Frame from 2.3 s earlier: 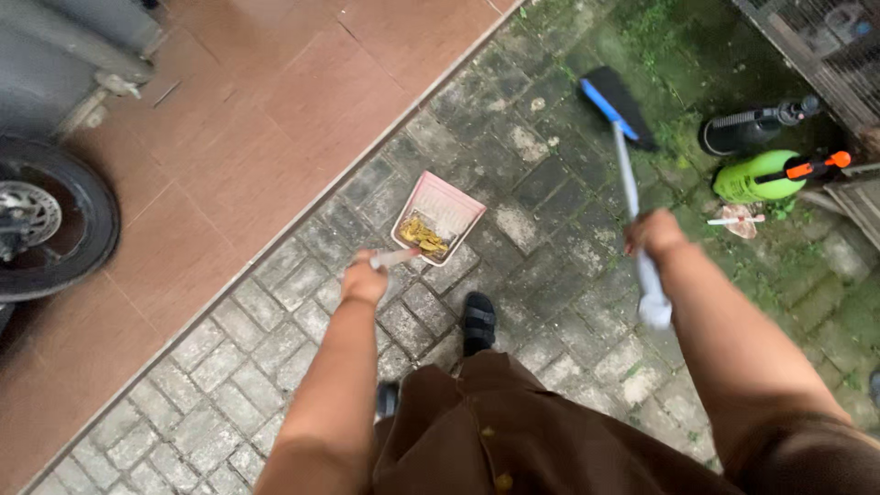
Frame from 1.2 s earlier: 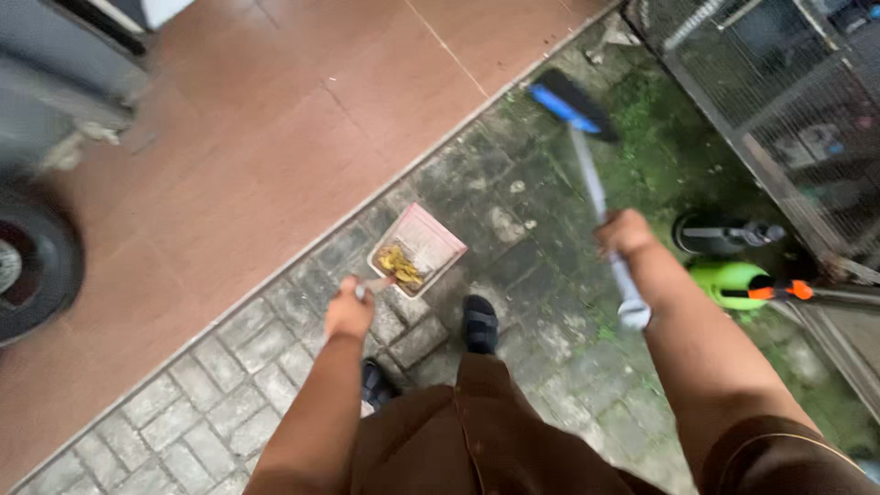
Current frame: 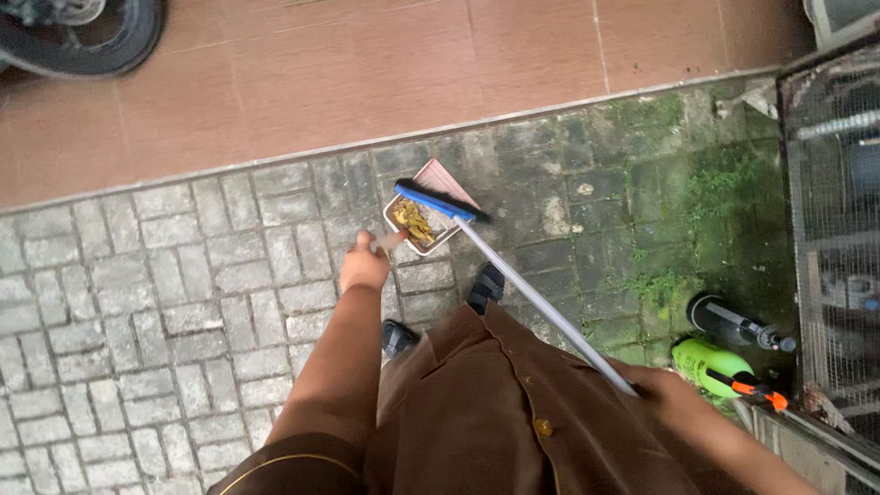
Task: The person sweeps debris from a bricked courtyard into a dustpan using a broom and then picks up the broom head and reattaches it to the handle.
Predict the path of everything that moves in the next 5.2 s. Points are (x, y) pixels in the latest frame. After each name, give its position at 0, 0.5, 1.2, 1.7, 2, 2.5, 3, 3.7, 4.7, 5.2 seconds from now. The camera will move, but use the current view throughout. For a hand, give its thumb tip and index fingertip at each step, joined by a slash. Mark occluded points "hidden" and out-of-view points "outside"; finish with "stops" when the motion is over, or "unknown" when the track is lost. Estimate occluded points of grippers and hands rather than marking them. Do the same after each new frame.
blue broom with grey handle: (523, 285) (523, 267) (413, 276) (344, 357) (302, 303) (356, 423) (554, 367) (603, 456) outside outside
pink long-handled dustpan: (425, 217) (329, 283) (283, 328) (266, 372) (259, 402) (279, 415) (374, 401) (387, 441) (401, 470) (378, 472)
left hand: (379, 248)/(370, 238) (291, 326)/(283, 318) (253, 378)/(244, 370) (241, 444)/(233, 439) (238, 484)/(230, 481) (255, 491)/(245, 488) (323, 467)/(312, 459) (337, 492)/(329, 477) outside/(345, 482) outside/(322, 484)
right hand: (618, 395)/(602, 360) (557, 343)/(562, 318) (457, 327)/(454, 299) (416, 405)/(404, 368) (352, 338)/(346, 317) (446, 471)/(439, 443) (583, 425)/(583, 400) outside outside outside

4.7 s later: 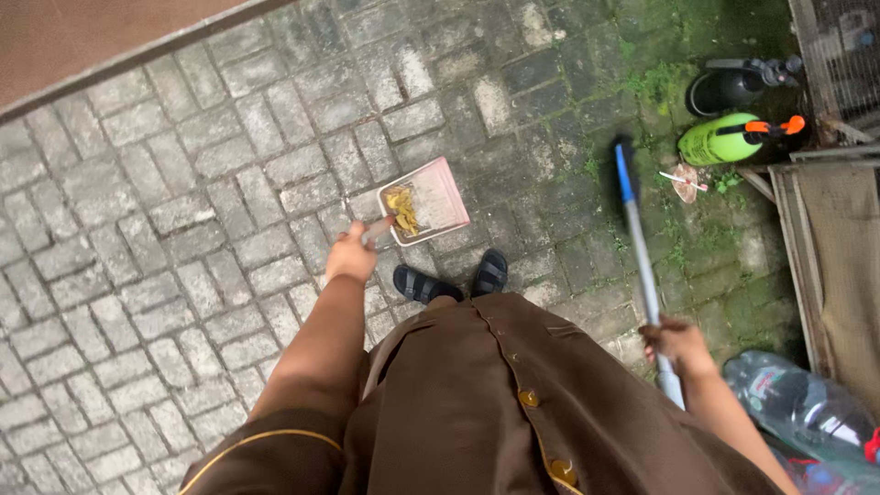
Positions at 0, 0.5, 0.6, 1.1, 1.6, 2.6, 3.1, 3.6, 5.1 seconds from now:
blue broom with grey handle: (642, 261) (520, 241) (533, 202) (439, 119) (252, 55) (297, 209) (471, 141) (404, 224) (711, 402)
pink long-handled dustpan: (419, 203) (395, 209) (377, 207) (269, 203) (289, 233) (475, 257) (551, 232) (600, 220) (741, 301)
left hand: (371, 241)/(364, 229) (349, 247)/(340, 235) (327, 258)/(317, 248) (267, 271)/(254, 275) (340, 298)/(332, 307) (547, 241)/(551, 253) (603, 209)/(609, 218) (650, 169)/(659, 174) (777, 240)/(782, 235)
right hand: (643, 331)/(649, 318) (630, 338)/(616, 312) (620, 296)/(606, 260) (512, 157)/(502, 150) (331, 22)/(308, 21) (311, 145)/(299, 174) (427, 46)/(431, 88) (394, 159)/(385, 168) (666, 384)/(665, 389)

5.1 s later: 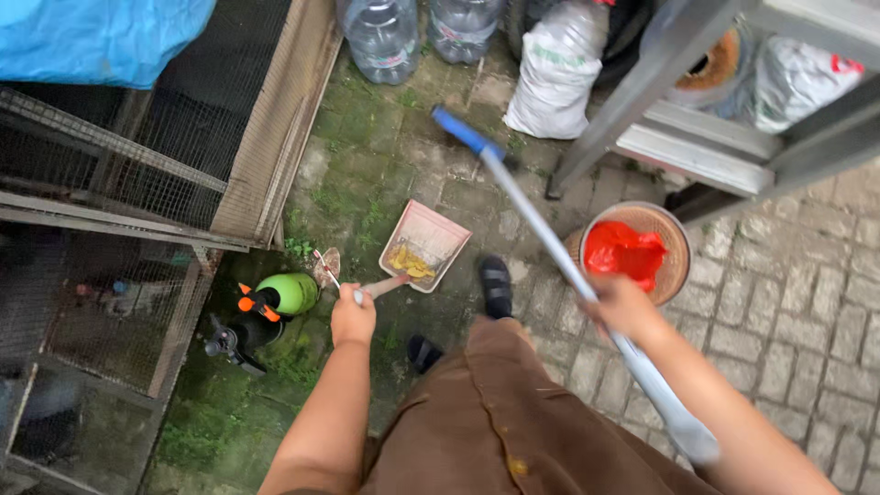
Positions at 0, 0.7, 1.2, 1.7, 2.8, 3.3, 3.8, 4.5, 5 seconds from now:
blue broom with grey handle: (546, 237) (549, 131) (531, 147) (532, 106) (448, 174) (524, 173) (517, 260) (540, 323) (547, 245)
pink long-handled dustpan: (422, 249) (427, 188) (426, 189) (414, 201) (383, 275) (392, 275) (412, 288) (414, 328) (418, 303)
left hand: (365, 289)/(355, 284) (400, 226)/(387, 225) (404, 223)/(390, 221) (391, 258)/(378, 258) (385, 342)/(372, 346) (380, 355)/(370, 356) (395, 345)/(382, 341) (389, 375)/(377, 370) (392, 361)/(379, 357)
right hand: (584, 306)/(576, 282) (633, 170)/(612, 153) (580, 180)/(563, 170) (585, 141)/(573, 123) (517, 199)/(499, 186) (611, 218)/(602, 214) (581, 301)/(578, 302) (593, 380)/(580, 361) (626, 309)/(604, 282)

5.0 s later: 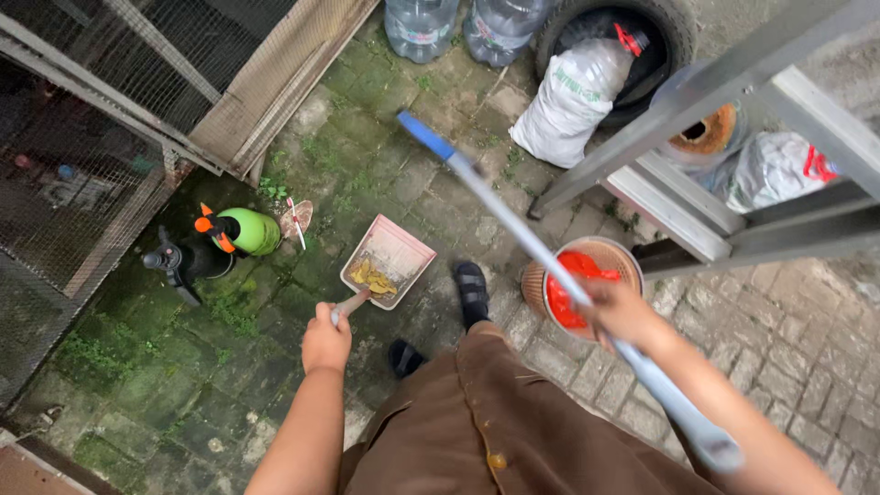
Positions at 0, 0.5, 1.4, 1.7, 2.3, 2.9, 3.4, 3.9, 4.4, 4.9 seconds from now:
blue broom with grey handle: (525, 238) (525, 129) (538, 198) (543, 110) (534, 166) (494, 152) (542, 171) (514, 264) (567, 301) (514, 377)
pink long-handled dustpan: (385, 264) (421, 204) (416, 209) (411, 213) (409, 219) (399, 225) (396, 240) (390, 298) (396, 343) (386, 391)
left hand: (343, 313)/(331, 306) (384, 250)/(370, 246) (390, 264)/(377, 264) (386, 281)/(373, 281) (378, 279)/(364, 281) (373, 279)/(359, 279) (376, 318)/(363, 318) (371, 358)/(359, 356) (365, 413)/(353, 409) (370, 458)/(359, 456)
right hand: (581, 314)/(567, 286) (552, 163)/(571, 175) (626, 220)/(596, 209) (600, 146)/(583, 133) (624, 195)/(597, 183) (552, 192)/(527, 172) (630, 209)/(619, 202) (585, 318)/(578, 310) (608, 368)/(604, 357) (646, 433)/(631, 424)

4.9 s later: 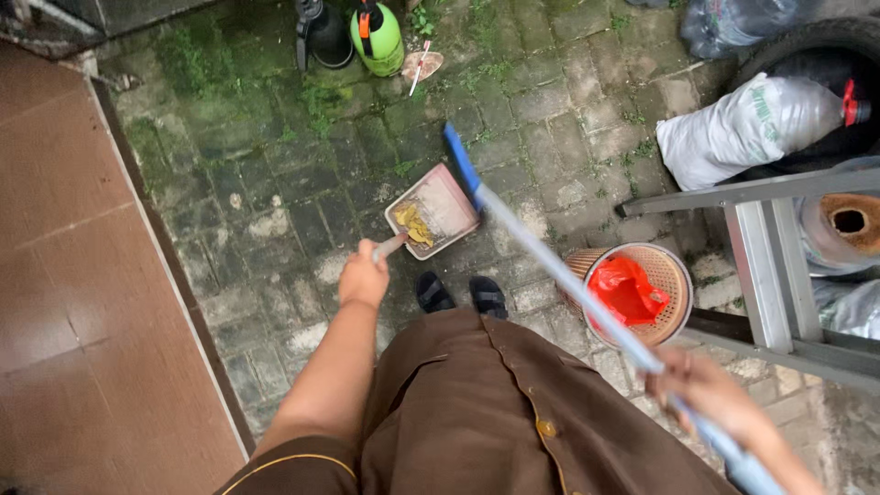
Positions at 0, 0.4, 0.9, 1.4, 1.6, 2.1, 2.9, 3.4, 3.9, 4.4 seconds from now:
blue broom with grey handle: (557, 269) (547, 176) (524, 241) (445, 274) (440, 393) (289, 336) (453, 440) outside outside outside
pink long-handled dustpan: (430, 214) (401, 231) (385, 250) (348, 364) (343, 388) outside outside outside outside outside
left hand: (381, 255)/(373, 248) (360, 285)/(347, 280) (364, 319)/(352, 314) (352, 438)/(338, 442) (353, 459)/(340, 462) outside outside outside outside outside
right hand: (650, 382)/(637, 371) (565, 235)/(560, 214) (622, 295)/(610, 287) (517, 306)/(497, 285) (557, 406)/(517, 400) (341, 358)/(324, 322) (561, 476)/(537, 445) outside outside outside

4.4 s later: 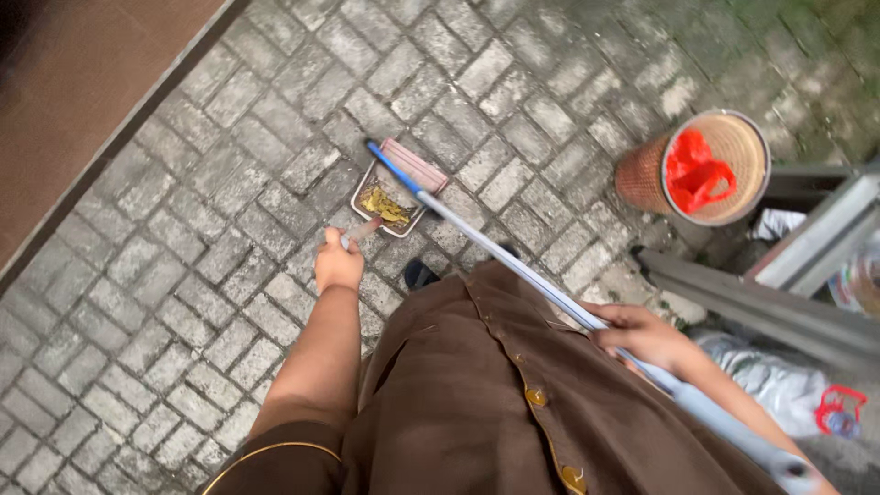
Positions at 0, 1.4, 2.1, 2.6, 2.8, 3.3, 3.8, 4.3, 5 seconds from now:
blue broom with grey handle: (516, 265) (587, 468) outside (577, 441) (619, 333) (507, 172) outside outside outside
pink long-handled dustpan: (395, 193) (526, 331) (518, 347) (503, 302) (496, 230) (387, 96) (339, 82) (362, 162) (362, 162)
left hand: (352, 241)/(339, 233) (466, 317)/(464, 302) (475, 335)/(476, 319) (447, 296)/(443, 282) (422, 240)/(415, 227) (352, 132)/(340, 126) (298, 133)/(280, 136) (305, 3)/outside outside
right hand: (603, 343)/(583, 311) outside outside outside (607, 416)/(619, 381) (553, 252)/(547, 223) (609, 43)/(593, 37) outside outside

